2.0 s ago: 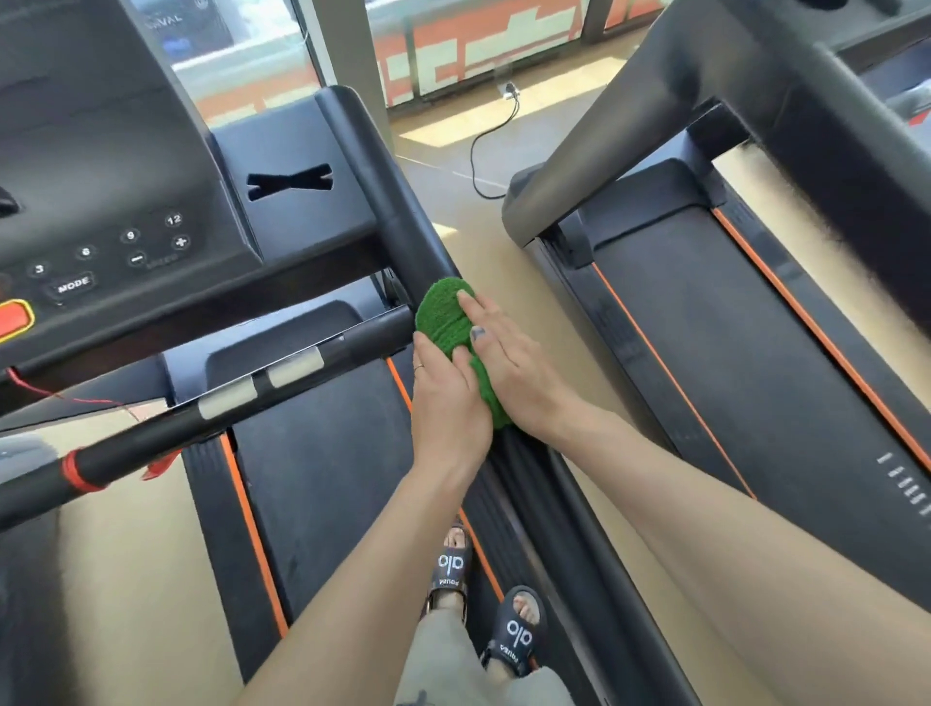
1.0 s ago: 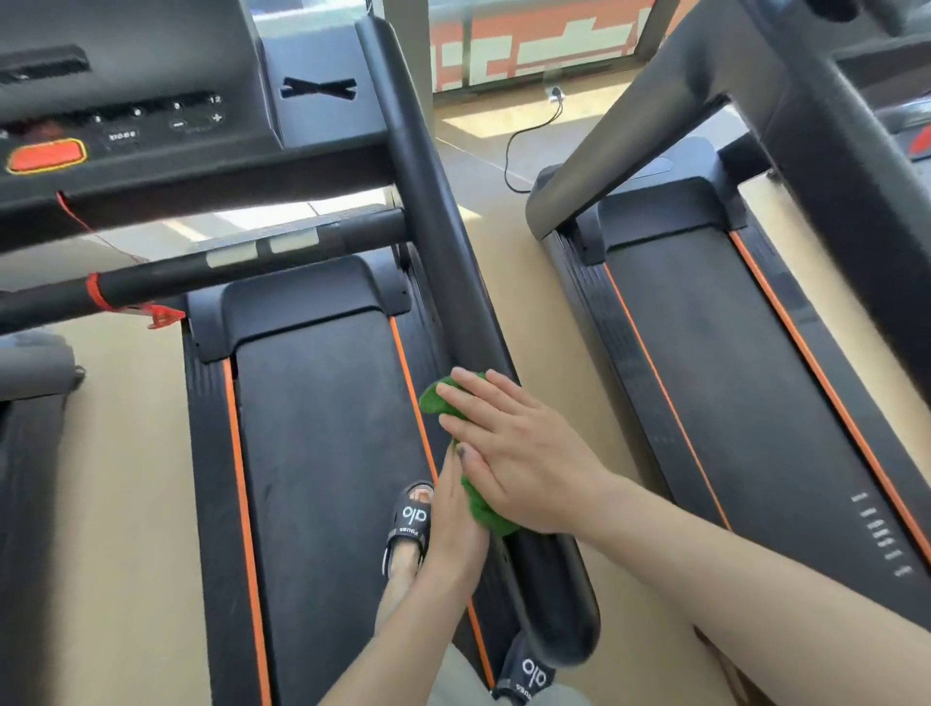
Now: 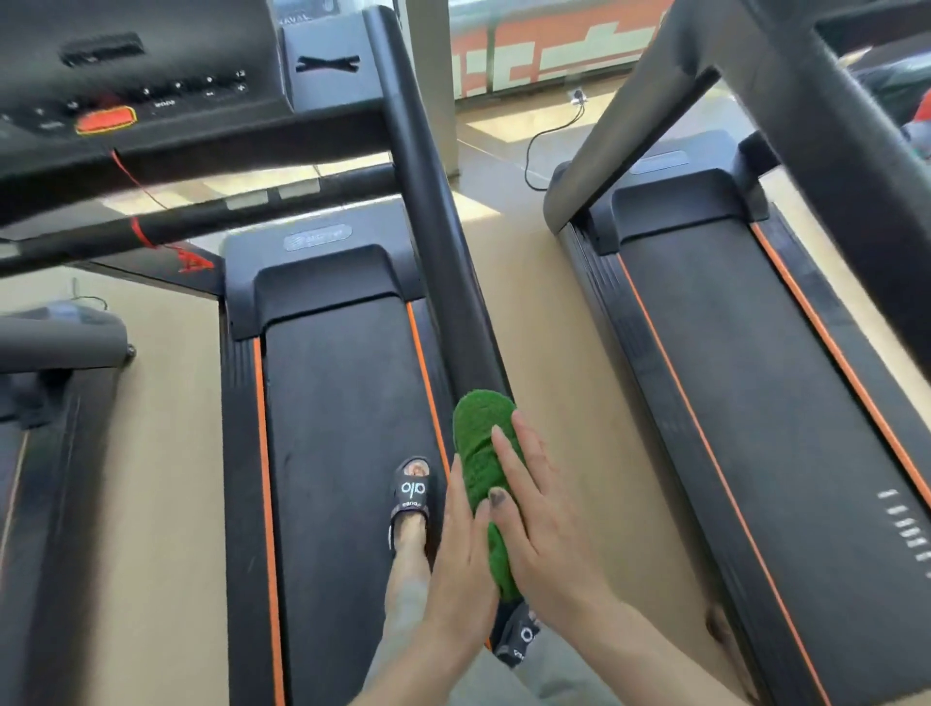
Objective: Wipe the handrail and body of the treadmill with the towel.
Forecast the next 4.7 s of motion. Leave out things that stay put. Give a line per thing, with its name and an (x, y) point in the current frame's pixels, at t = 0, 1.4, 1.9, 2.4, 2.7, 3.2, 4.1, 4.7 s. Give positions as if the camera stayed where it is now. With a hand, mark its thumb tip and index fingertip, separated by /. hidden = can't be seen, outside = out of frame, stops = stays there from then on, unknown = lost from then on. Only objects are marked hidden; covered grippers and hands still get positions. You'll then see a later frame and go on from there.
green towel: (484, 466) (521, 431) (476, 273) (538, 478) (530, 481) (503, 375) (848, 386) outside
left hand: (476, 492)/(459, 454) (459, 212)/(436, 180) (443, 214)/(436, 180) (490, 278)/(455, 233) (486, 290)/(463, 252) (482, 284)/(462, 254) (851, 346)/(840, 380) outside
right hand: (498, 488)/(491, 427) (530, 408)/(515, 408) (476, 282)/(459, 269) (548, 467)/(526, 445) (554, 465)/(518, 470) (525, 364)/(489, 386) (863, 382)/(869, 334) outside

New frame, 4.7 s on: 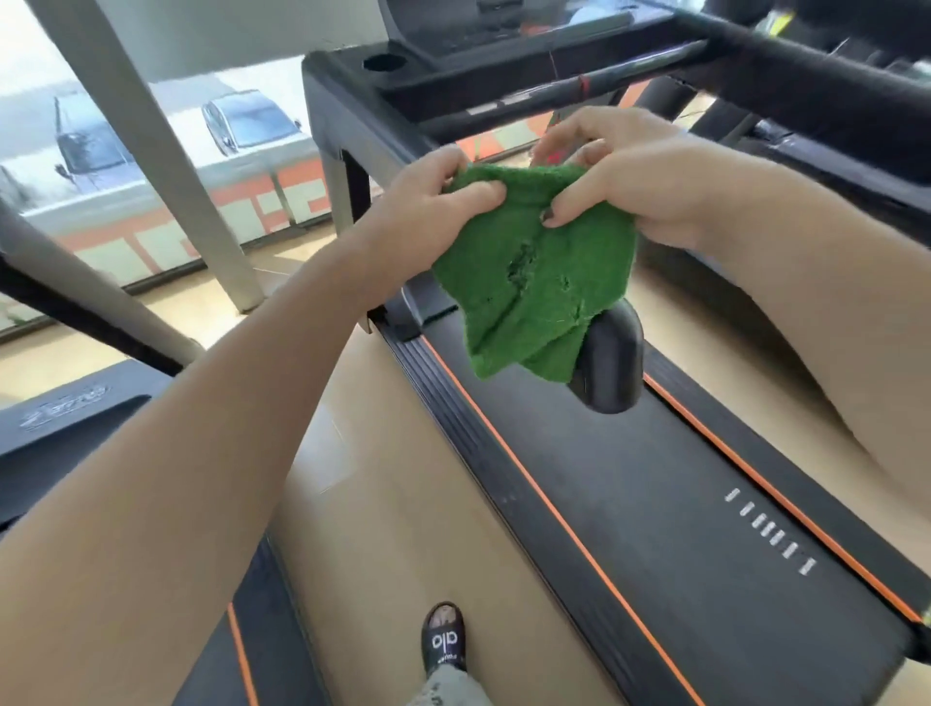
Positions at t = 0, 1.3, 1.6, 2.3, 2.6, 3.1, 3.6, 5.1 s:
green towel: (532, 269) (472, 196) (504, 215) (483, 205) (503, 221) (592, 320) (601, 330) (472, 234)
left hand: (503, 185)/(481, 199) (461, 195)/(440, 170) (501, 215)/(464, 194) (470, 222)/(495, 203) (483, 215)/(508, 215) (485, 206)/(474, 219) (488, 203)/(479, 224) (377, 135)/(389, 143)
right hand: (550, 223)/(532, 168) (478, 170)/(474, 198) (513, 197)/(496, 200) (471, 176)/(456, 152) (537, 197)/(506, 204) (624, 282)/(583, 272) (625, 323)/(606, 290) (488, 260)/(474, 255)

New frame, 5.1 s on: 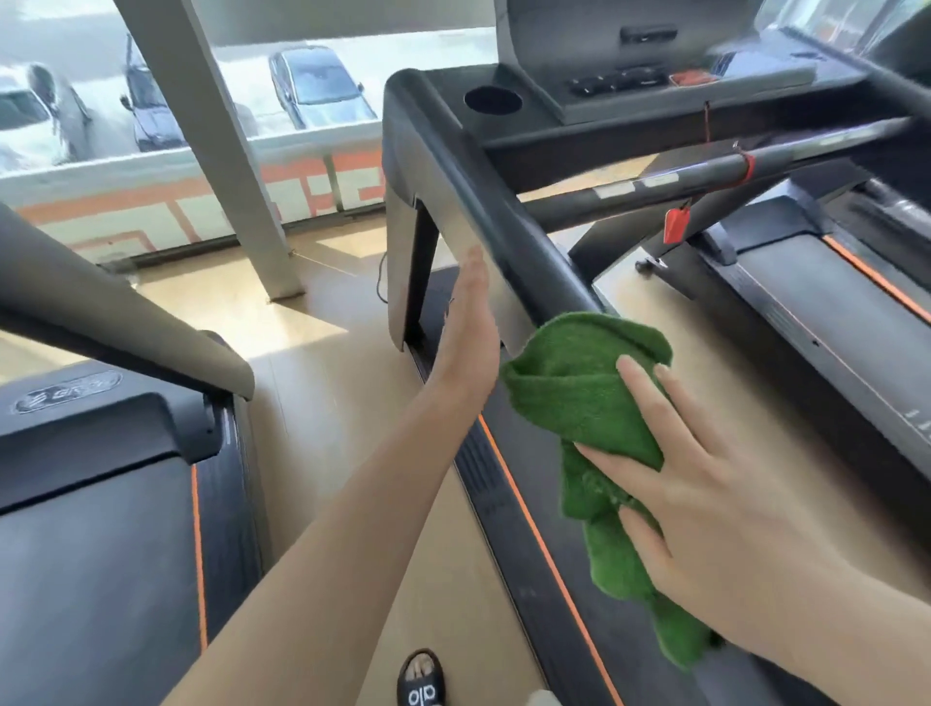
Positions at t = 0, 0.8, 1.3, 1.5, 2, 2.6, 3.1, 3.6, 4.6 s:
green towel: (599, 429) (538, 284) (467, 209) (428, 158) (394, 120) (421, 130) (447, 144) (452, 144) (457, 148)
left hand: (483, 253)/(492, 247) (469, 146)/(462, 168) (392, 124)/(416, 139) (368, 105)/(387, 109) (360, 61)/(387, 71) (443, 15)/(454, 54) (468, 66)/(485, 85) (493, 58)/(513, 70) (486, 58)/(502, 68)
right hand: (628, 497)/(594, 453) (540, 297)/(514, 241) (460, 210)/(436, 184) (417, 178)/(414, 175) (379, 114)/(385, 105) (427, 70)/(421, 64) (458, 93)/(450, 117) (476, 94)/(489, 121) (477, 100)/(486, 115)

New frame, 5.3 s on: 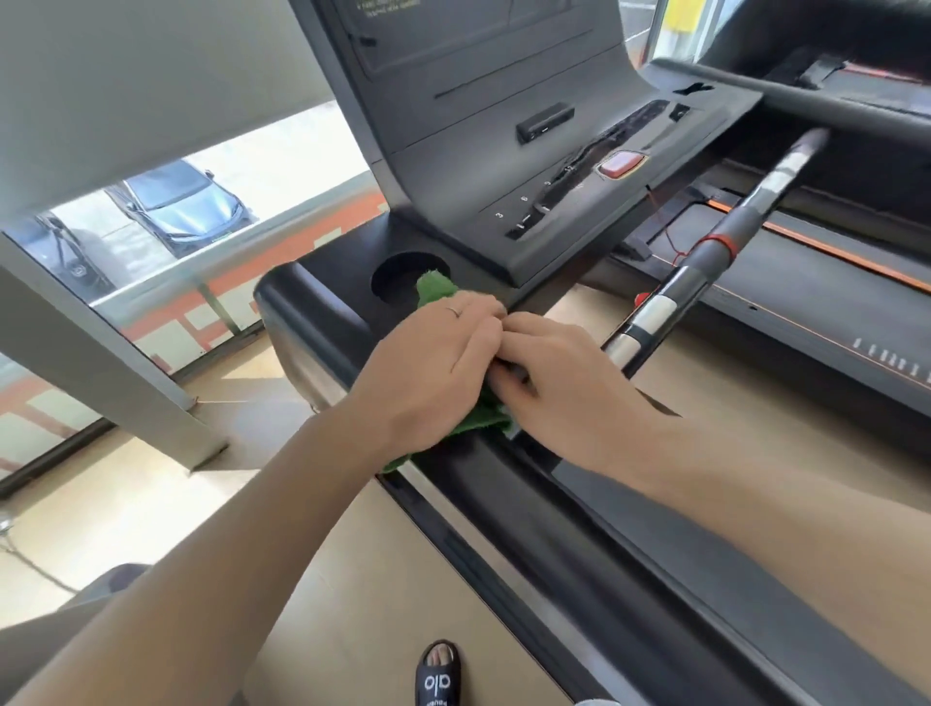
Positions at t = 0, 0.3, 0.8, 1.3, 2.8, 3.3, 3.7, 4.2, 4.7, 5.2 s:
green towel: (465, 381) (526, 420) (599, 460) (570, 457) outside (687, 635) (695, 615) (595, 427) (571, 443) (577, 459)
left hand: (490, 316)/(498, 333) (526, 357)/(546, 389) (510, 335)/(519, 305) (469, 365)/(485, 317) (483, 442)/(427, 408) (485, 446)/(427, 408) (487, 449)/(433, 409) (500, 451)/(445, 409) stops
right hand: (495, 362)/(483, 368) (531, 404)/(520, 404) (599, 375)/(591, 366) (520, 391)/(528, 412) (819, 691)/(728, 628) (688, 553)/(597, 512) (668, 530)/(600, 481) (572, 382)/(522, 369) (589, 469)/(559, 435) (574, 470)/(551, 450)

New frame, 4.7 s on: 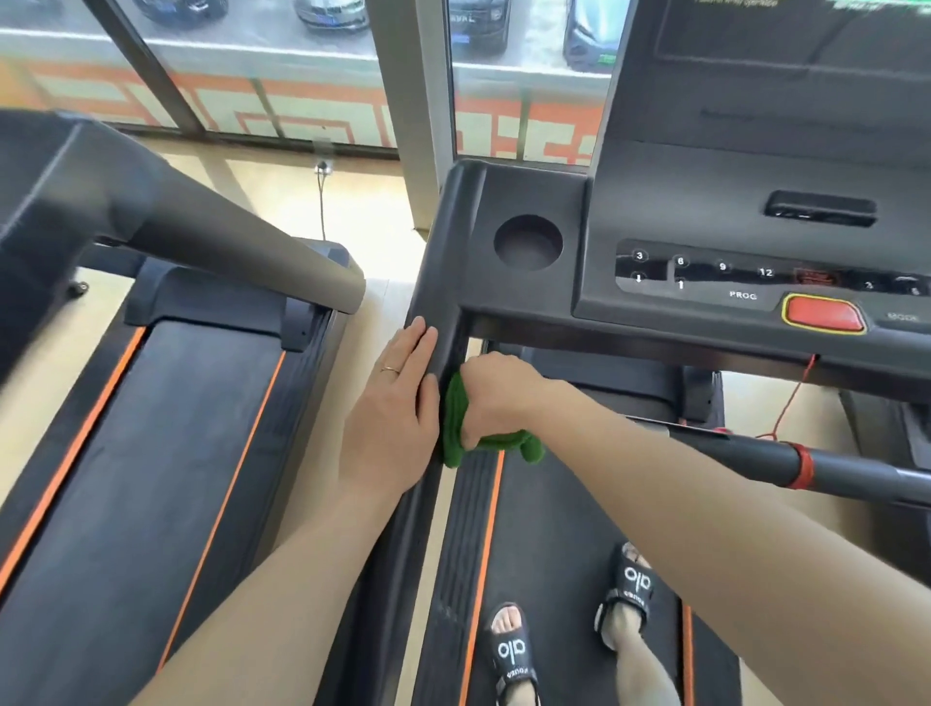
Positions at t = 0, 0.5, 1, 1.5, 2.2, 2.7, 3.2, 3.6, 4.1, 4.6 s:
green towel: (480, 422) (478, 434) (488, 433) (474, 380) (623, 443) (585, 429) (498, 425) (653, 445) (674, 452) (692, 481)
left hand: (425, 376)/(428, 327) (428, 376)/(429, 328) (428, 376)/(429, 331) (430, 374)/(429, 328) (429, 375)/(430, 329) (427, 376)/(430, 330) (428, 376)/(432, 333) (432, 378)/(429, 332) (460, 393)/(450, 330) (620, 471)/(609, 430)
right hand: (471, 443)/(479, 411) (466, 435)/(475, 415) (474, 440)/(480, 423) (486, 429)/(473, 405) (655, 455)/(652, 424) (614, 442)/(617, 424) (510, 428)/(518, 412) (667, 460)/(667, 423) (726, 475)/(714, 442) (688, 487)/(684, 472)

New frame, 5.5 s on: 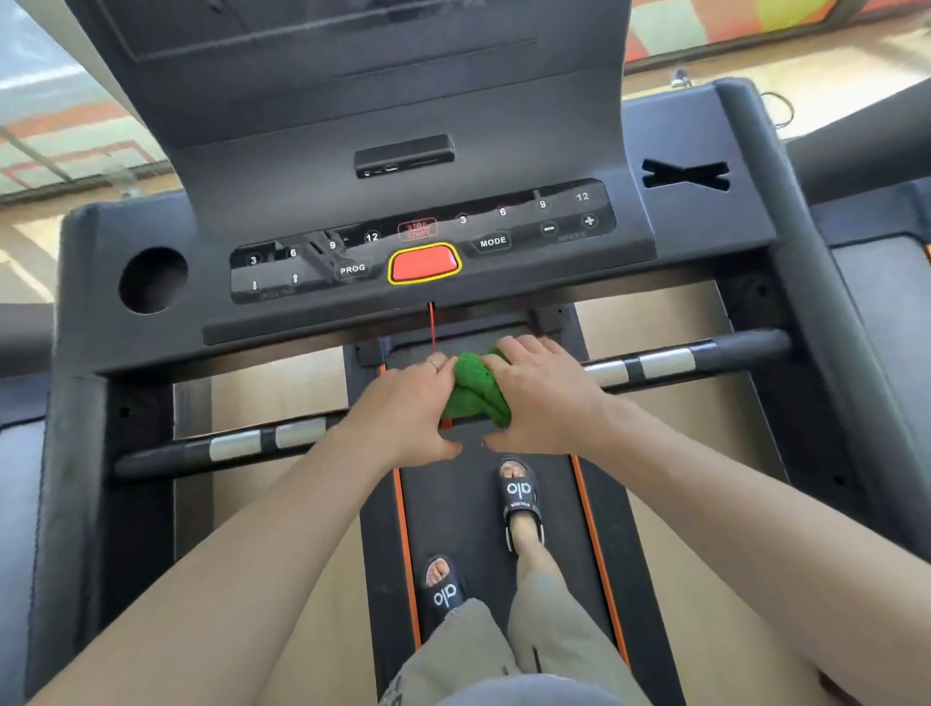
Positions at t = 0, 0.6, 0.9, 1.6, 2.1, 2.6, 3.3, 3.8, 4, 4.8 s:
green towel: (477, 389) (499, 375) (480, 414) (513, 424) (523, 380) (671, 359) (704, 355) (648, 388) (684, 355) (700, 350)
left hand: (464, 439)/(458, 374) (475, 426)/(457, 390) (465, 426)/(449, 401) (468, 421)/(450, 399) (459, 412)/(455, 395) (453, 419)/(445, 403) (449, 418)/(444, 406) (564, 406)/(563, 359) (611, 394)/(598, 365) (612, 387)/(599, 368)
right hand: (486, 444)/(494, 378) (511, 382)/(499, 365) (489, 438)/(489, 388) (493, 437)/(492, 411) (495, 400)/(478, 398) (677, 387)/(665, 356) (715, 374)/(701, 341) (657, 400)/(651, 364) (733, 369)/(717, 349) (711, 364)/(697, 353)

